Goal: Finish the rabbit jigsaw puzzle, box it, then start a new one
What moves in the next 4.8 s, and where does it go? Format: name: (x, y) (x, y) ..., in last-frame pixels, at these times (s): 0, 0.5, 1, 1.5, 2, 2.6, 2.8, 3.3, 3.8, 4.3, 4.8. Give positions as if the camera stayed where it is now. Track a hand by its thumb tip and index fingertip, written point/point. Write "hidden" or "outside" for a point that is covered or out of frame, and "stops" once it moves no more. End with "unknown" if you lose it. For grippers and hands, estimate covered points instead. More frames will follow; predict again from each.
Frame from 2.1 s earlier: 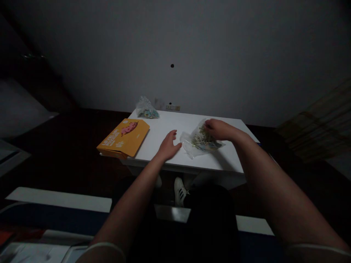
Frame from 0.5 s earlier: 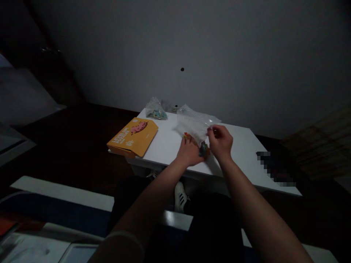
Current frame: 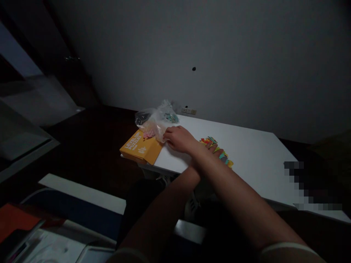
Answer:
pile of colourful jigsaw pieces: (216, 150) (216, 153) (217, 150) (209, 142) (214, 141) (217, 142) (214, 143) (214, 144) (216, 143) (214, 147) (209, 146)
left hand: (220, 164)/(223, 153) (216, 152)/(215, 141) (212, 150)/(213, 144) (196, 138)/(198, 133) (203, 145)/(203, 131) (208, 138)/(216, 133) (204, 136)/(211, 132) (210, 150)/(208, 141) (225, 163)/(228, 154) (214, 145)/(212, 138) (210, 127)/(207, 123)
right hand: (167, 139)/(163, 140) (215, 168)/(218, 153) (218, 158)/(220, 145) (218, 136)/(223, 136) (227, 132)/(231, 133) (223, 134)/(223, 130) (221, 134)/(219, 134) (215, 145)/(213, 136) (221, 133)/(215, 134) (223, 143)/(218, 137) (212, 152)/(212, 135)

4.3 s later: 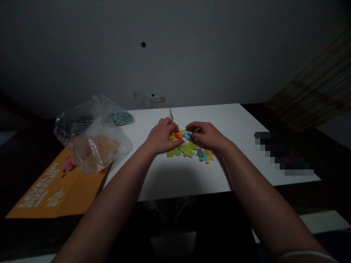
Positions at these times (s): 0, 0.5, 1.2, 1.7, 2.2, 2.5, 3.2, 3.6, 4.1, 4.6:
left hand: (182, 142)/(178, 134) (176, 118)/(172, 113) (185, 151)/(184, 133) (171, 128)/(170, 120) (183, 144)/(181, 130) (173, 135)/(173, 133) (184, 164)/(184, 133) (180, 143)/(190, 138) (180, 146)/(179, 132) (174, 144)/(183, 130)
right hand: (193, 136)/(185, 131) (183, 153)/(178, 129) (194, 131)/(187, 123) (191, 130)/(184, 124) (188, 153)/(178, 131) (188, 147)/(182, 134) (197, 123)/(197, 117) (202, 120)/(198, 116) (185, 157)/(178, 139) (195, 139)/(187, 131)

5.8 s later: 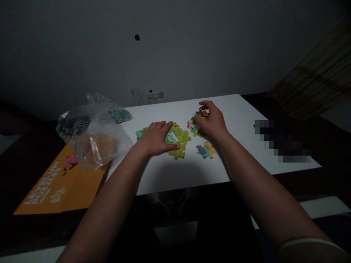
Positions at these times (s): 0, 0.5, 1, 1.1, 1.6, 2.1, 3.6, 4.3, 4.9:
pile of colourful jigsaw pieces: (181, 137) (188, 140) (189, 143) (189, 143) (196, 145) (203, 144) (220, 137) (225, 130) (233, 134)
left hand: (180, 147)/(172, 123) (188, 144)/(191, 129) (166, 131)/(157, 121) (167, 132)/(163, 123) (187, 123)/(186, 116) (195, 154)/(182, 134) (196, 144)/(185, 126) (222, 140)/(213, 120) (222, 150)/(209, 129)
right hand: (197, 117)/(198, 105) (193, 123)/(191, 113) (191, 124)/(189, 115) (191, 124)/(188, 118) (194, 120)/(188, 118) (202, 106)/(197, 111) (234, 134)/(233, 126) (218, 129)/(216, 122) (223, 154)/(220, 140)

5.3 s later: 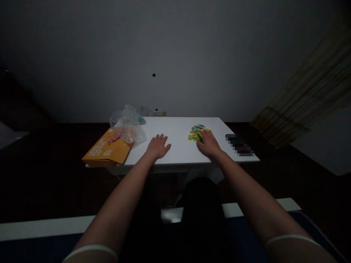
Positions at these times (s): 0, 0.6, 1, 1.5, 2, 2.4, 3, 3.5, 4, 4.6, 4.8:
yellow and red jigsaw piece: hidden hidden hidden (175, 125) (177, 127) (177, 126) (180, 122) (180, 123) (179, 125) (171, 141) (171, 141)
green and cream jigsaw piece with tabs: hidden hidden hidden (176, 132) (171, 131) (171, 128) (171, 123) (170, 124) (169, 122) (172, 124) (172, 124)
left hand: (171, 145)/(168, 138) (164, 151)/(164, 144) (159, 152)/(162, 147) (177, 129)/(176, 126) (175, 126)/(174, 127) (170, 123)/(173, 124) (172, 124)/(173, 122) (173, 125)/(169, 124) (171, 123)/(170, 122) (173, 125)/(170, 123) (173, 127)/(171, 125)
right hand: (198, 142)/(198, 133) (203, 137)/(202, 138) (205, 135)/(206, 136) (177, 122)/(179, 125) (177, 127)/(180, 127) (177, 127)/(181, 129) (179, 125)/(185, 126) (179, 124)/(182, 123) (179, 126)/(181, 125) (174, 141)/(171, 137) (178, 129)/(178, 132)

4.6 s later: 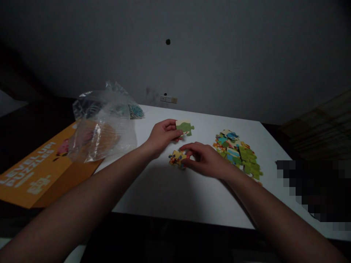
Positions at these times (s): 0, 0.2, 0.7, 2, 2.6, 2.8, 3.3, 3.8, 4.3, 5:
yellow and red jigsaw piece: (178, 159) (178, 159) (178, 159) (177, 154) (175, 153) (176, 153) (175, 152) (175, 152) (175, 152) (180, 155)
green and cream jigsaw piece with tabs: (184, 129) (185, 130) (193, 146) (193, 147) (194, 145) (193, 148) (194, 149) (194, 148) (199, 142) (199, 142)
left hand: (186, 133)/(182, 126) (186, 135)/(183, 129) (182, 140)/(186, 138) (183, 155)/(181, 146) (175, 164)/(180, 149) (175, 163)/(180, 148) (176, 164)/(180, 148) (175, 164)/(180, 148) (176, 163)/(180, 148) (180, 167)/(182, 149)
right hand: (183, 160)/(179, 151) (195, 139)/(193, 143) (196, 143)/(193, 137) (198, 143)/(195, 141) (198, 142)/(195, 141) (197, 147)/(193, 141) (199, 145)/(192, 143) (194, 155)/(191, 148) (264, 118)/(255, 109) (264, 206)/(265, 191)

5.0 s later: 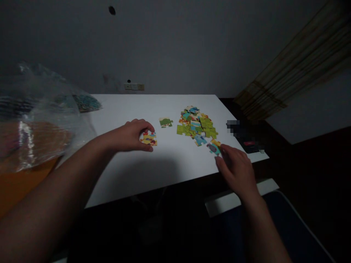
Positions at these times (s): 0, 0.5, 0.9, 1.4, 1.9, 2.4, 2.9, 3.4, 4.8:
green jigsaw corner piece: hidden hidden hidden hidden hidden (199, 102) (185, 108) (159, 118) (171, 112)
left hand: (152, 149)/(152, 133) (150, 130)/(147, 130) (149, 129)/(148, 130) (148, 130)/(148, 130) (147, 129)/(148, 131) (148, 129)/(149, 131) (147, 130)/(148, 131) (154, 125)/(156, 119) (150, 120)/(150, 117)

